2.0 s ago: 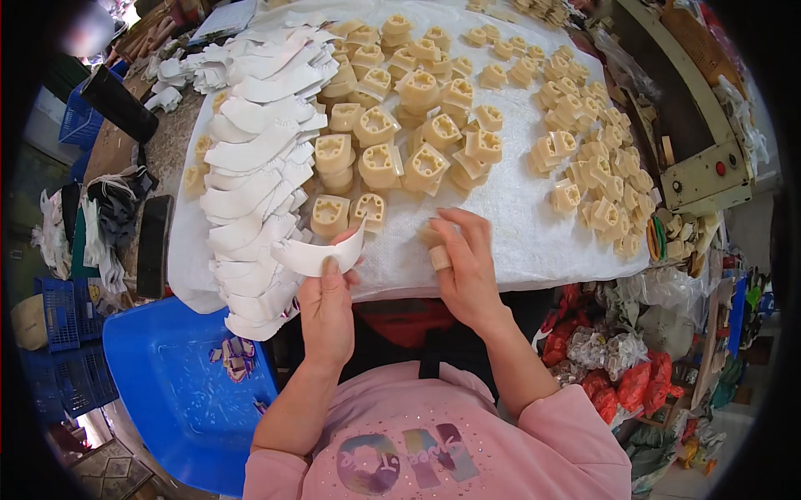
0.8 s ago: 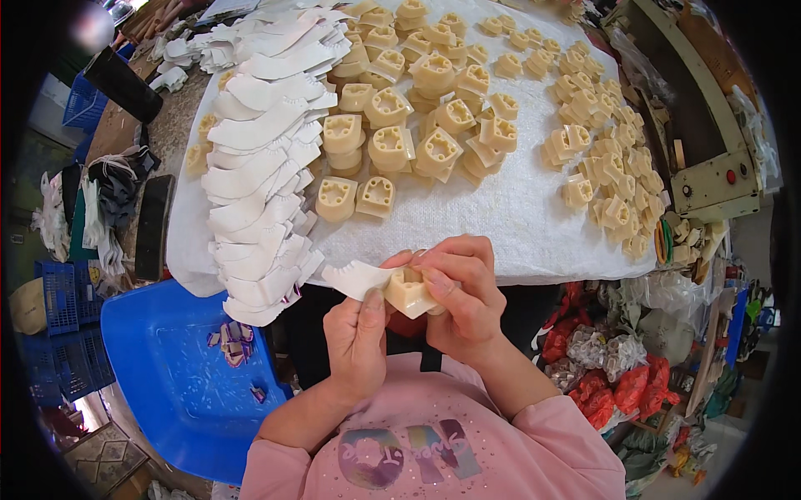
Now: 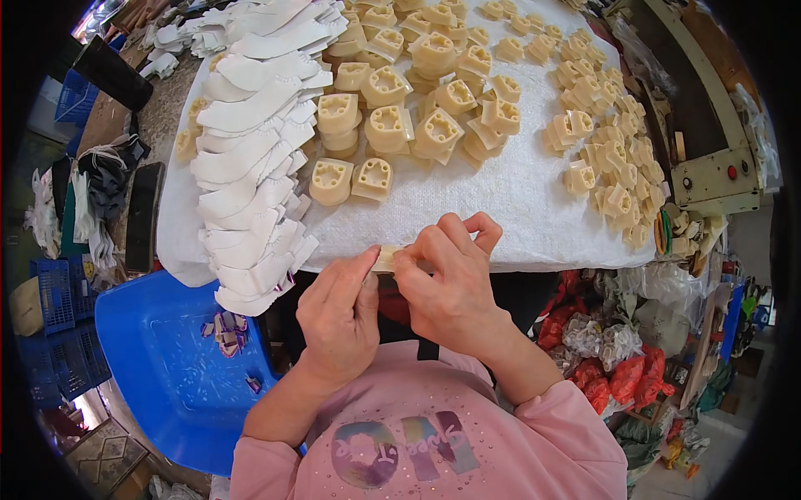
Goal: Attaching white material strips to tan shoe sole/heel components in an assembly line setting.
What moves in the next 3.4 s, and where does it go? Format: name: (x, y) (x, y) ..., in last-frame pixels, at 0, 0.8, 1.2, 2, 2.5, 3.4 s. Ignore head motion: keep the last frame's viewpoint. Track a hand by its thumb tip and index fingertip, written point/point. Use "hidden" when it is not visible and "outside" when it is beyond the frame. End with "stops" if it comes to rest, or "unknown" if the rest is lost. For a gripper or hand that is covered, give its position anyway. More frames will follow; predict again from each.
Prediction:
tan plastic shoe heel: (389, 260) (400, 299) (363, 263) (412, 278) (407, 295) (428, 291)
white and purple strip: (374, 260) (389, 298) (378, 241) (396, 292) (398, 294) (419, 282)
left hand: (370, 273)/(376, 248) (400, 291)/(394, 292) (361, 279)/(358, 278) (401, 295)/(399, 295) (400, 302)/(400, 305) (420, 282)/(415, 274)
right hand: (412, 278)/(406, 274) (403, 301)/(400, 292) (413, 301)/(421, 277) (431, 285)/(412, 264) (412, 297)/(400, 256) (428, 279)/(437, 274)

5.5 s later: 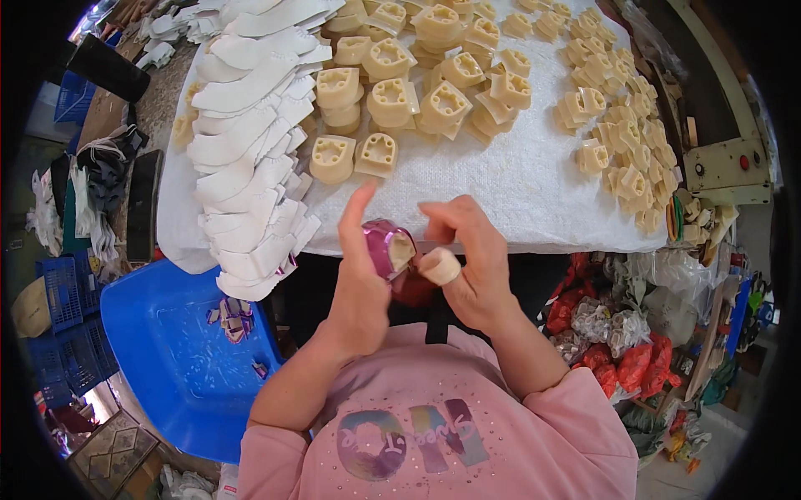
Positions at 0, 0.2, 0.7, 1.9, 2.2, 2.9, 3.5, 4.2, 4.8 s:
tan plastic shoe heel: (394, 250) (409, 249) (405, 268) (363, 272) (235, 315) (242, 307) stops
white and purple strip: (379, 241) (406, 242) (401, 287) (378, 261) (239, 305) (247, 310) stops
white and purple strip: hidden hidden hidden (247, 288) (247, 288) (243, 277) (230, 285) (335, 277) (328, 219)
left hand: (395, 265)/(363, 190) (434, 284)/(380, 197) (413, 273)/(418, 234) (360, 276)/(315, 250) (233, 314)/(207, 305) (255, 278)/(224, 252) (250, 279)/(235, 261) (348, 298)/(334, 268) (306, 233)/(322, 190)
right hand: (413, 254)/(416, 210) (411, 258)/(414, 231) (421, 247)/(423, 250) (361, 256)/(353, 223) (316, 257)/(293, 243) (296, 257)/(283, 256) (268, 266)/(241, 263) (372, 274)/(363, 256) (413, 175)/(387, 146)

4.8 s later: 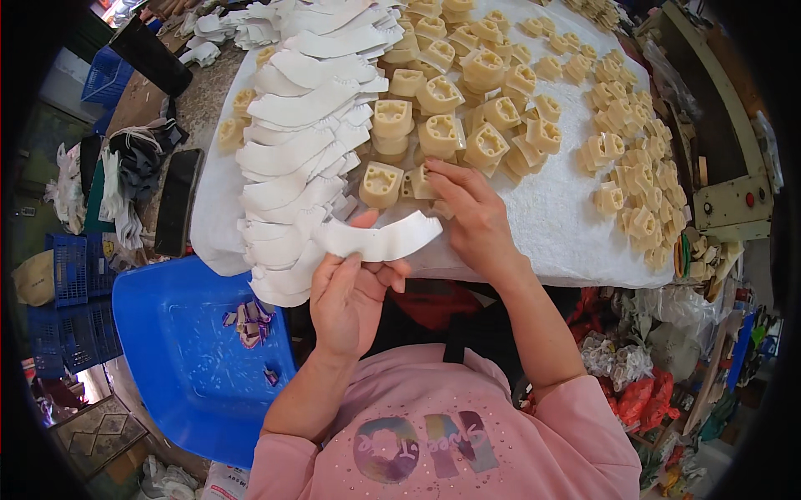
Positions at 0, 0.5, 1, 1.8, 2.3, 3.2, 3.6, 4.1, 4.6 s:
tan plastic shoe heel: (423, 181) (468, 268) (450, 286) (425, 265) (437, 275) (400, 260) (439, 303) (441, 287) (438, 299)
white and purple strip: (378, 240) (393, 243) (401, 263) (406, 268) (426, 281) (421, 240) (450, 283) (426, 299) (430, 300)
left hand: (352, 250)/(368, 211) (381, 251)/(406, 233) (409, 279)/(439, 258) (399, 274)/(406, 257) (415, 286)/(419, 264) (397, 283)/(403, 278) (426, 319)/(430, 315) (428, 307)/(431, 304) (428, 311)/(429, 311)
right hand: (451, 206)/(431, 178) (467, 276)/(487, 243) (453, 283)/(472, 276) (450, 287)/(446, 279) (445, 286)/(446, 281) (436, 301)/(447, 279) (489, 285)/(464, 274) (463, 292)/(442, 279) (442, 303)/(433, 267)

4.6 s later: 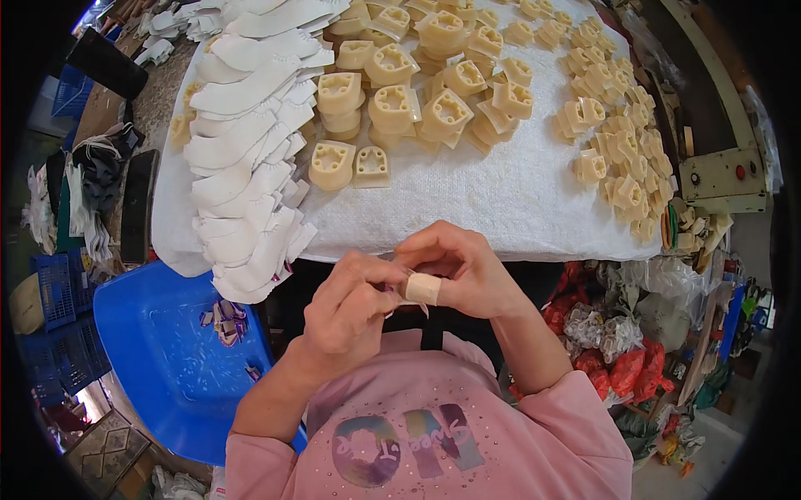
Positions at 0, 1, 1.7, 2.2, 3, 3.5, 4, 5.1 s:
tan plastic shoe heel: (400, 286) (409, 268) (400, 280) (402, 296) (388, 262) (402, 274) (400, 285) (265, 307)
white and purple strip: (390, 289) (424, 276) (389, 259) (389, 285) (372, 254) (389, 294) (401, 307) (280, 299)
left hand: (393, 299)/(392, 300) (403, 277)/(398, 270) (395, 280)/(390, 225) (387, 300)/(382, 230) (415, 270)/(353, 197) (397, 293)/(389, 247) (419, 295)/(391, 259) (292, 300)/(248, 294)
right hand: (407, 290)/(395, 250) (451, 283)/(433, 260) (397, 303)/(403, 244) (394, 286)/(376, 279) (395, 271)/(405, 226) (427, 232)/(410, 237) (424, 257)/(405, 258) (340, 256)/(322, 237)

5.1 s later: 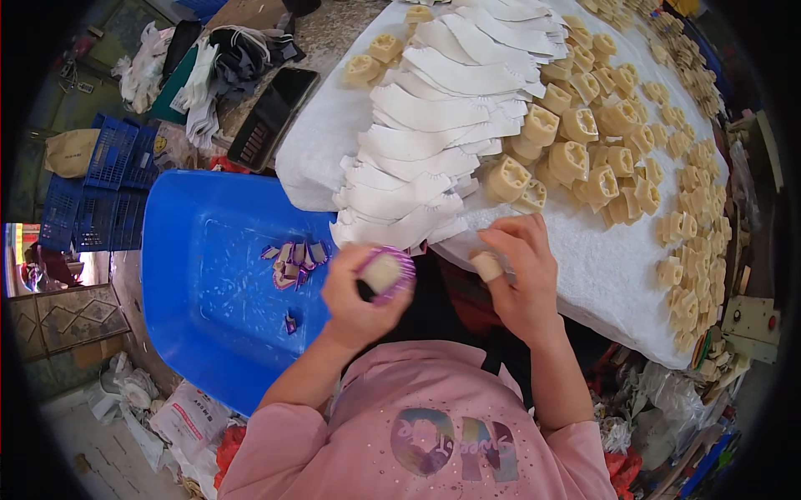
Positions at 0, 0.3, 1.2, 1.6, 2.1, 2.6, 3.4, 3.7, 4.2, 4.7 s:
tan plastic shoe heel: (382, 271) (312, 254) stops
white and purple strip: (400, 270) (314, 246) (318, 258) stops
tan plastic shoe heel: (532, 196) (532, 196) (532, 196) (532, 196) (548, 197) (571, 254) (558, 295) (553, 283) (540, 275) (544, 288)
white and purple strip: (373, 237) (373, 237) (549, 198) (480, 263) (483, 233) (488, 227) (518, 259) (518, 264) (522, 271) (530, 285)
left hand: (406, 276)/(373, 252) (318, 268)/(287, 243) (359, 253)/(315, 209) (490, 270)/(506, 244) (471, 233)/(487, 213) (475, 228)/(496, 222) (522, 275)/(542, 259) (521, 280)/(532, 263) (514, 273)/(515, 265) (521, 286)/(532, 269)
right hand: (481, 258)/(481, 236) (431, 249)/(411, 223) (560, 248)/(573, 236) (535, 252)/(539, 229) (546, 224)/(550, 197) (567, 267)/(574, 237) (546, 294)/(578, 287) (541, 285)/(570, 278) (540, 302)/(543, 290) (529, 303)/(541, 294)

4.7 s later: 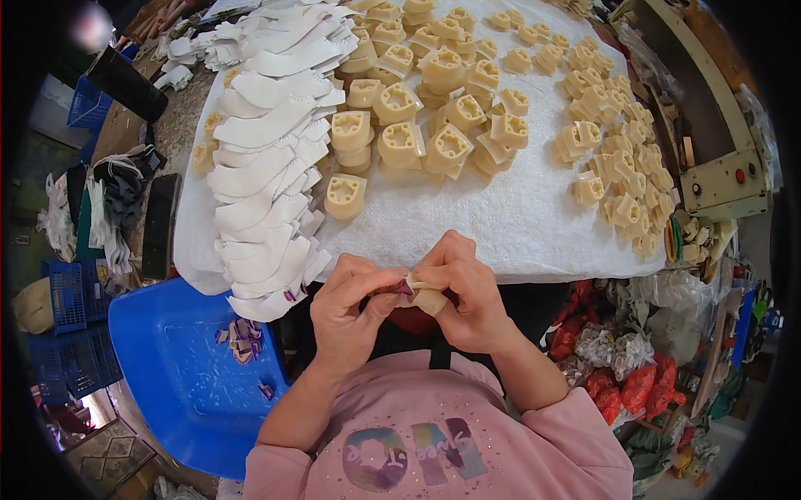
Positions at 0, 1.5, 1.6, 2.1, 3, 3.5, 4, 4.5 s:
tan plastic shoe heel: (412, 285) (421, 287) (420, 285) (414, 317) (421, 299) (423, 291) (414, 314) (398, 299)
white and purple strip: (399, 287) (403, 297) (403, 293) (402, 318) (409, 296) (400, 294) (401, 295) (388, 275)
left hand: (395, 290)/(398, 271) (409, 305)/(413, 296) (406, 303)/(411, 294) (409, 325)/(403, 331) (419, 304)/(408, 294) (385, 315)/(399, 253) (380, 299)/(391, 240) (377, 288)/(374, 243)
right hand: (419, 300)/(418, 290) (440, 296)/(424, 278) (437, 296)/(423, 277) (420, 320)/(407, 282) (419, 299)/(426, 289) (424, 304)/(419, 259) (412, 286)/(392, 279) (418, 305)/(387, 271)

